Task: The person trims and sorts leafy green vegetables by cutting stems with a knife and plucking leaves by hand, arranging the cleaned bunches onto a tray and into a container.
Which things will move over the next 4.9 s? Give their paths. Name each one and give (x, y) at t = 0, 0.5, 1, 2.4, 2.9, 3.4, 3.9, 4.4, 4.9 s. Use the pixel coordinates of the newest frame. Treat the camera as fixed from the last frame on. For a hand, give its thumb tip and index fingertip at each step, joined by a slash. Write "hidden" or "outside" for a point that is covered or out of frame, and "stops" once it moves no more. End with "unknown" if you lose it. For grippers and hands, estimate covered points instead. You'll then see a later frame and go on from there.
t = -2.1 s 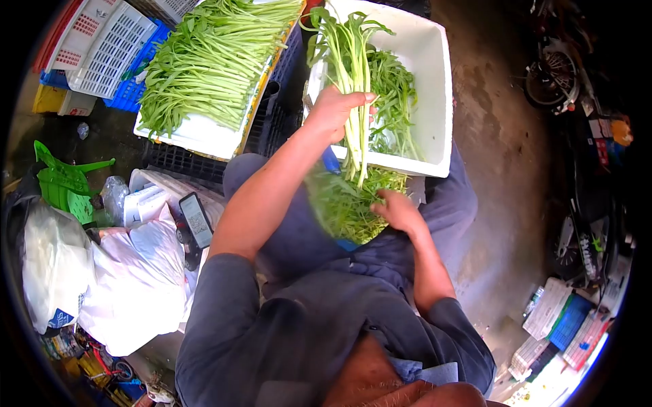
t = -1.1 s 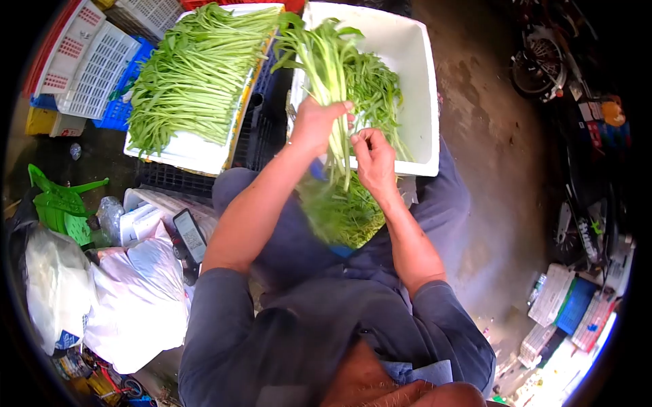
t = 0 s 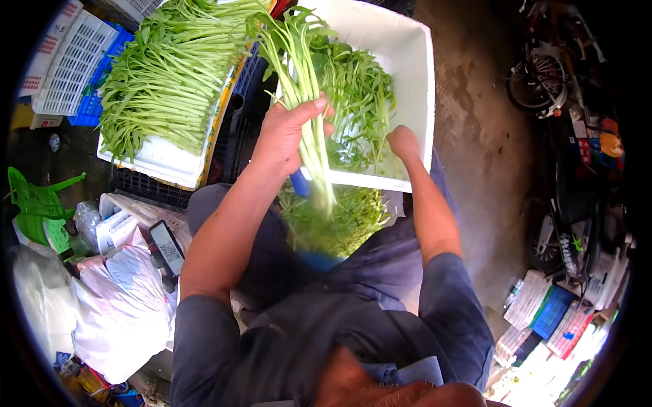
large bunch of water spinach: (304, 94) (327, 124) (343, 120) (327, 121) (334, 123) (347, 121) (348, 133) (325, 113) (305, 100)
left hand: (322, 99)/(321, 95) (351, 135)/(351, 134) (358, 143)/(360, 134) (349, 132)/(345, 121) (352, 143)/(353, 130) (361, 146)/(363, 133) (363, 153)/(363, 145) (335, 121)/(342, 108) (319, 109)/(323, 97)
right hand: (392, 134)/(395, 137) (370, 194)/(375, 195) (346, 209)/(349, 211) (370, 234)/(370, 227) (353, 200)/(352, 191) (355, 199)/(352, 196) (358, 195)/(358, 192) (354, 223)/(355, 212) (390, 154)/(390, 152)

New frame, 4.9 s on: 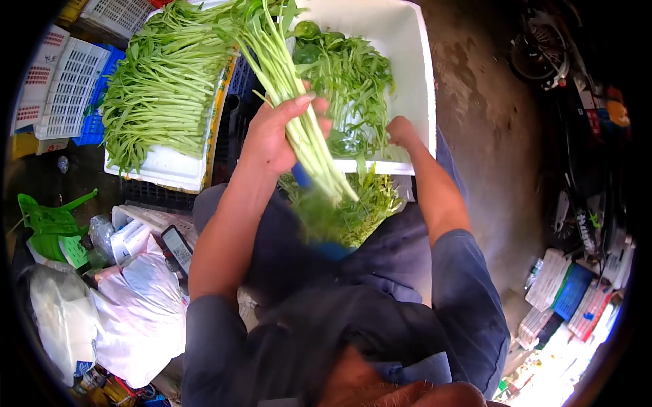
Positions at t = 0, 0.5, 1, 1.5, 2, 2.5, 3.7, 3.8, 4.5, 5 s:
large bunch of water spinach: (287, 92) (279, 82) (297, 97) (331, 129) (335, 125) (341, 131) (321, 113) (321, 111) (333, 114) (276, 92)
left hand: (302, 98)/(306, 85) (297, 92)/(302, 83) (313, 97)/(316, 91) (352, 145)/(352, 140) (349, 134)/(355, 130) (356, 144)/(361, 132) (338, 122)/(340, 110) (339, 124)/(341, 108) (349, 135)/(352, 118) (293, 93)/(293, 81)
right hand: (394, 138)/(395, 135) (384, 123)/(387, 123) (400, 150)/(396, 151) (385, 198)/(389, 181) (356, 207)/(359, 186) (373, 189)/(383, 153) (349, 235)/(354, 236) (359, 236)/(362, 228) (348, 176)/(354, 166) (362, 211)/(358, 188)

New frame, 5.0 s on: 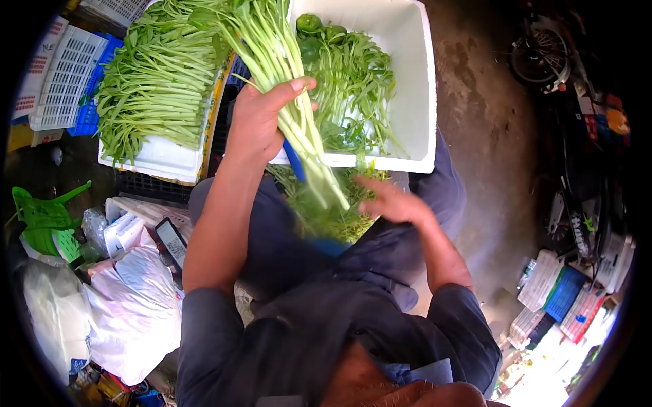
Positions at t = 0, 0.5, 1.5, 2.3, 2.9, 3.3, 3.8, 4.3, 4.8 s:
large bunch of water spinach: (280, 81) (265, 64) (337, 97) (335, 103) (300, 87) (358, 110) (380, 135) (350, 236) (347, 245)
left hand: (298, 83)/(298, 72) (290, 73)/(281, 62) (352, 132)/(358, 111) (350, 133)/(360, 114) (323, 98)/(324, 84) (381, 155)/(381, 135) (393, 198)/(391, 181) (424, 278)/(459, 221) (435, 259)/(441, 193)
right hand: (361, 206)/(357, 183) (381, 121)/(384, 120) (374, 123)/(372, 117) (362, 137)/(366, 133) (364, 212)/(365, 198) (346, 193)/(367, 153) (400, 216)/(399, 190) (425, 258)/(420, 241) (437, 272)/(427, 249)

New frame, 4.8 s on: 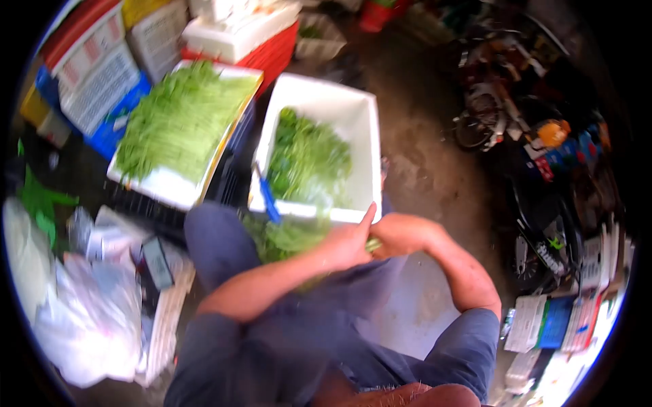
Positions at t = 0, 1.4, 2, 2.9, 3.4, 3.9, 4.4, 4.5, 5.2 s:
large bunch of water spinach: (306, 242) (196, 204) (254, 281) (241, 296) (99, 179) (151, 168) (147, 170) hidden hidden
blue-handled knife: (266, 191) (358, 212) (296, 258) (305, 274) (325, 252) (315, 247) (275, 202) (276, 194) (262, 187)
left hand: (377, 255)/(370, 202) (238, 185)/(230, 179) (284, 271)/(282, 264) (273, 275)/(268, 263) (140, 175)/(144, 162) (181, 186)/(186, 180) (180, 193)/(177, 172) (171, 186)/(164, 169) (173, 162)/(157, 162)
right hand: (377, 255)/(367, 242) (360, 211)/(354, 207) (293, 266)/(292, 255) (307, 284)/(307, 275) (324, 258)/(322, 255) (315, 254)/(313, 253) (272, 208)/(273, 207) (271, 199)/(275, 195) (256, 187)/(266, 177)

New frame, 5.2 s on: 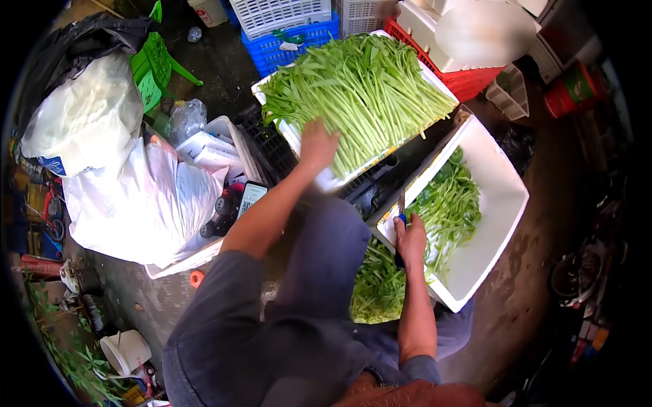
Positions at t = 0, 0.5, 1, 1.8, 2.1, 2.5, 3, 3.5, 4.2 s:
pile of trimmed water spinach: (359, 97) (349, 95) (345, 94) (344, 95) (354, 95) (362, 94) (363, 92) (369, 87) (376, 83)
left hand: (335, 133)/(317, 119) (313, 130)/(292, 116) (318, 131)/(297, 117) (328, 123)/(298, 120) (330, 121)/(298, 121) (341, 118)/(307, 117) (348, 115)/(320, 106) (364, 100)/(333, 97) (369, 96)/(343, 89)
right hand: (399, 218)/(413, 214) (386, 94)/(395, 88) (340, 101)/(342, 87) (404, 134)/(417, 121) (423, 148)/(430, 145) (404, 138)/(405, 137) (400, 139)/(411, 136) (398, 143)/(411, 138) (413, 148)/(422, 143)

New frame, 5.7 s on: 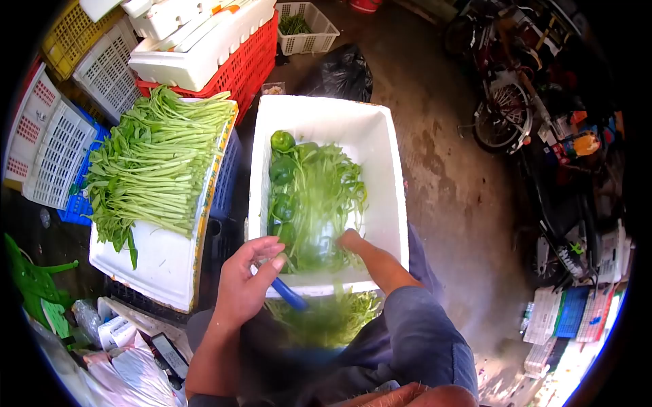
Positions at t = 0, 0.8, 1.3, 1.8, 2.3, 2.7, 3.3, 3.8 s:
pair of water spinach stalks: hidden (372, 243) (366, 311) (356, 320) (360, 322) (363, 321) (348, 321) (349, 323)
left hand: (280, 262)/(275, 240) (351, 288)/(346, 284) (371, 305)/(365, 309) (346, 316)/(343, 310) (339, 317)/(335, 315) (345, 322)/(340, 321) (352, 329)/(350, 323) (351, 333)/(348, 324)
right hand: (336, 241)/(344, 241) (369, 285)/(374, 274) (369, 317)/(369, 307) (363, 330)/(363, 319) (373, 332)/(368, 330) (376, 331)/(372, 326) (342, 347)/(346, 339) (360, 315)/(351, 319)

